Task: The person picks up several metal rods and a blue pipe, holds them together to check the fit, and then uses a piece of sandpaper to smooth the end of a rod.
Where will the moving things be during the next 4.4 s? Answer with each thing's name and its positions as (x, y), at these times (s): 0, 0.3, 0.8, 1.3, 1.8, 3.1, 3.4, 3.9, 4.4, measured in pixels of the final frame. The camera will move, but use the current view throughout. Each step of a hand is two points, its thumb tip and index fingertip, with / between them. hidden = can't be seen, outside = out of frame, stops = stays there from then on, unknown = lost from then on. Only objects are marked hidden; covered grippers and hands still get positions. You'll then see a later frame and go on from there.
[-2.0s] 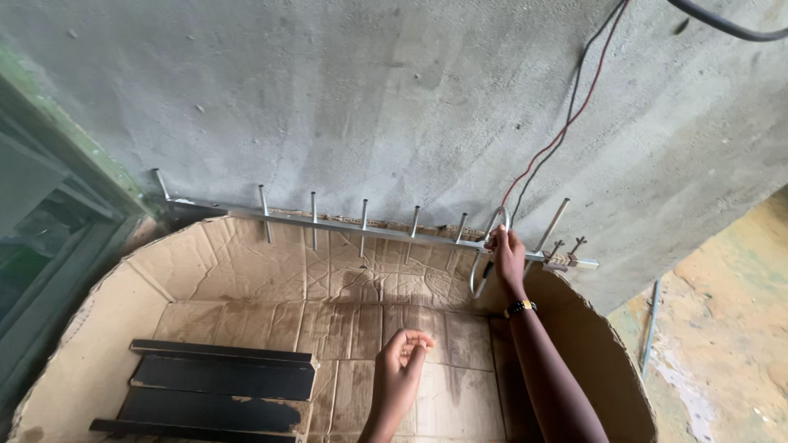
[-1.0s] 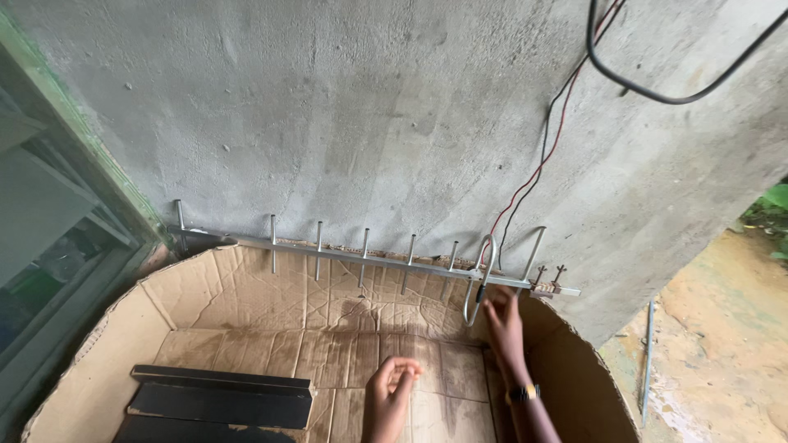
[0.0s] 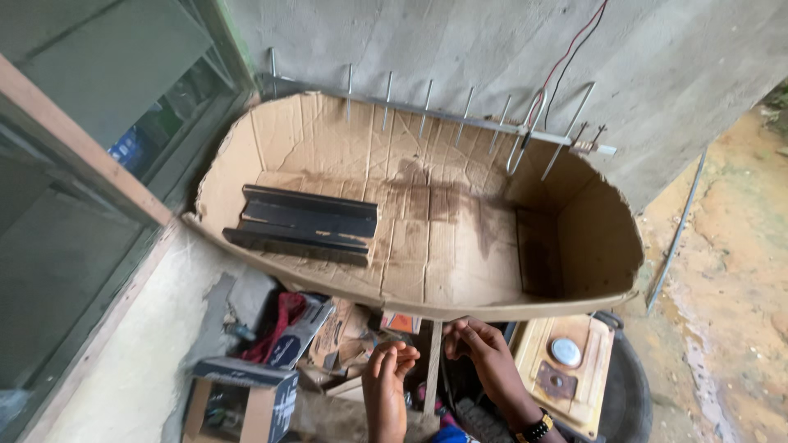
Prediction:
left hand: (392, 350)/(403, 346) (390, 386)/(401, 382) (408, 416)/(418, 406) outside outside unknown
right hand: (462, 321)/(444, 332) (461, 371)/(443, 384) (486, 374)/(474, 383) (512, 404)/(505, 425) outside unknown

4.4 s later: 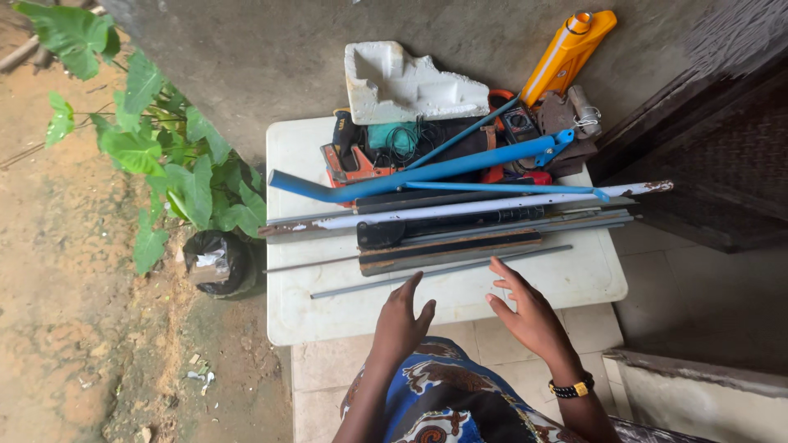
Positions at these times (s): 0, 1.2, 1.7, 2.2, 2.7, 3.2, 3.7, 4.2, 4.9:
blue bent pipe with two struts: (421, 175) (421, 175) (425, 166) (425, 175) (427, 176) (430, 167) (427, 173) (459, 211) (601, 424)
left hand: (430, 304)/(418, 275) (423, 232)/(419, 225) (423, 195)/(417, 186) (433, 192)/(430, 192) (455, 193)/(463, 196) (447, 201)/(455, 199) (384, 178)/(377, 174) (432, 199)/(437, 171) outside/(677, 440)
right hand: (488, 299)/(499, 254) (480, 188)/(478, 174) (465, 184)/(475, 179) (460, 170)/(454, 150) (450, 176)/(450, 161) (436, 173)/(440, 149) (433, 178)/(450, 150) (477, 232)/(510, 204) outside

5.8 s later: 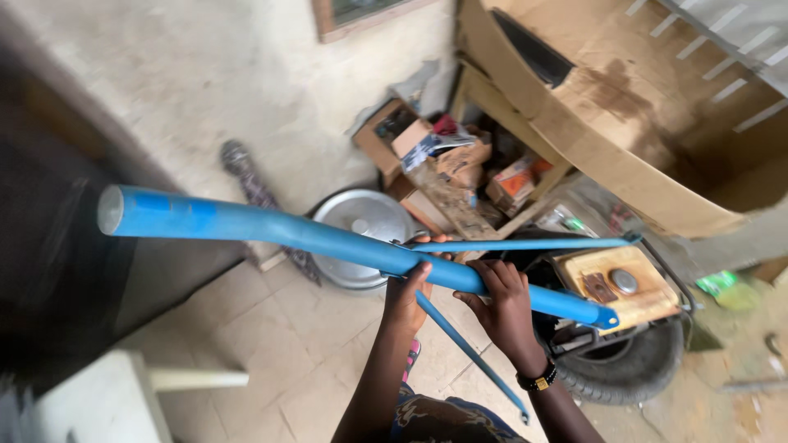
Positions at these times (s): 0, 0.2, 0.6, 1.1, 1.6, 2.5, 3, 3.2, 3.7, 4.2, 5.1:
blue bent pipe with two struts: (406, 262) (429, 238) (454, 206) (520, 183) (518, 151) (525, 102) (604, 22) (636, 14) (656, 46) (602, 57) (587, 47)
left hand: (433, 267)/(427, 239) (438, 230)/(437, 210) (463, 187)/(463, 179) (538, 163)/(538, 158) (538, 131)/(540, 124) (542, 72)/(548, 64) outside outside (652, 16)/(638, 40) (602, 36)/(597, 56) (583, 45)/(578, 59)
right hand: (454, 297)/(470, 265) (468, 261)/(484, 232) (485, 261)/(506, 203) (548, 211)/(579, 149) (540, 160)/(561, 103) (573, 94)/(580, 53) outside outside (692, 3)/outside (635, 28)/(638, 16) (608, 24)/(609, 21)

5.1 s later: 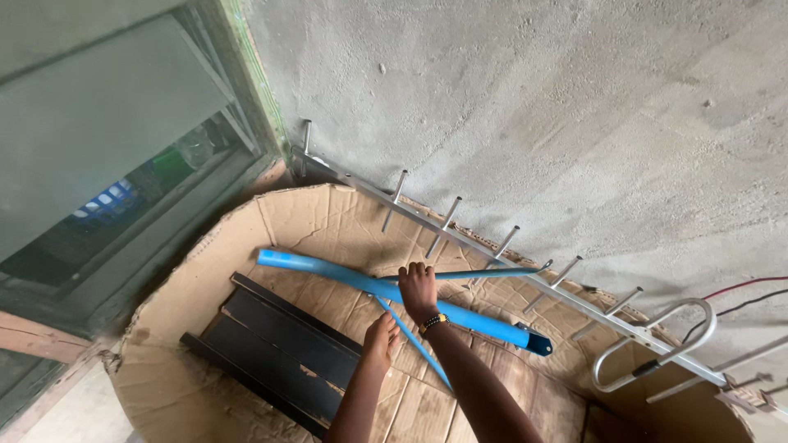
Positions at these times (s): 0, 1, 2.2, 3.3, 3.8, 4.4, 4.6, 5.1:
left hand: (387, 309)/(392, 311) (429, 349)/(437, 354) outside outside unknown
right hand: (406, 279)/(406, 274) (472, 389)/(479, 384) outside outside outside unknown

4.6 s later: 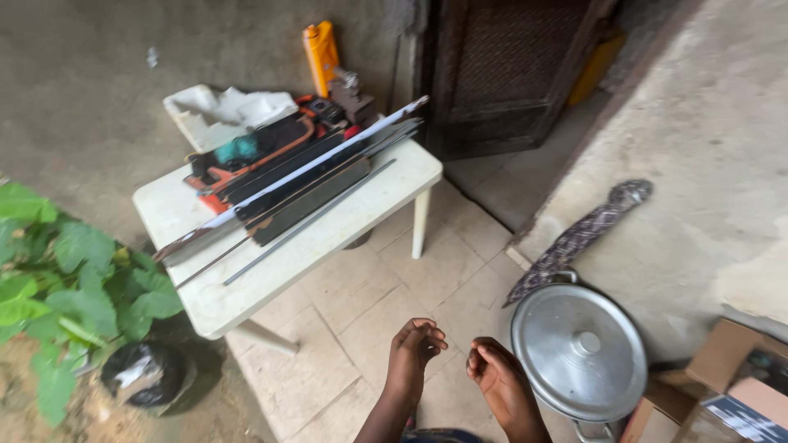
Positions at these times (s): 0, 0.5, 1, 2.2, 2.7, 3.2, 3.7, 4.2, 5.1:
black metal bar with bracket end: (308, 176) (308, 176) (308, 176) (308, 176) (300, 182) (296, 174) (289, 164) (289, 174) (339, 220)
left hand: (425, 327)/(433, 329) (335, 309)/(345, 307) (275, 236)/(286, 231) (268, 189)/(269, 185) (273, 190)/(272, 185) (267, 177)/(268, 173) (257, 161)/(255, 152) (266, 168)/(276, 174) (325, 203)/(329, 203)
right hand: (486, 351)/(475, 350) (404, 297)/(398, 298) (347, 200)/(342, 204) (290, 166)/(287, 171) (295, 158)/(292, 162) (291, 138)/(289, 138) (296, 159)/(290, 150) (287, 160)/(287, 149) (328, 225)/(337, 225)

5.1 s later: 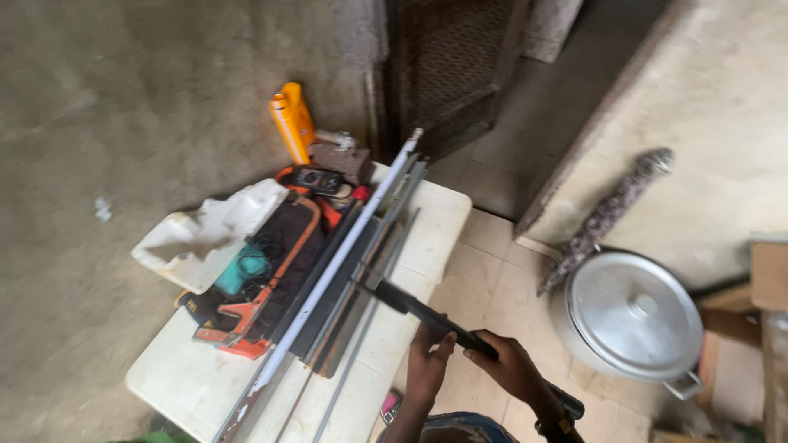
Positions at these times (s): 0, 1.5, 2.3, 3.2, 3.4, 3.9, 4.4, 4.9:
black metal bar with bracket end: (453, 331) outside outside outside outside outside outside outside
left hand: (451, 329)/(448, 323) outside outside outside outside outside outside outside
right hand: (466, 353)/(470, 346) outside outside outside outside outside outside outside

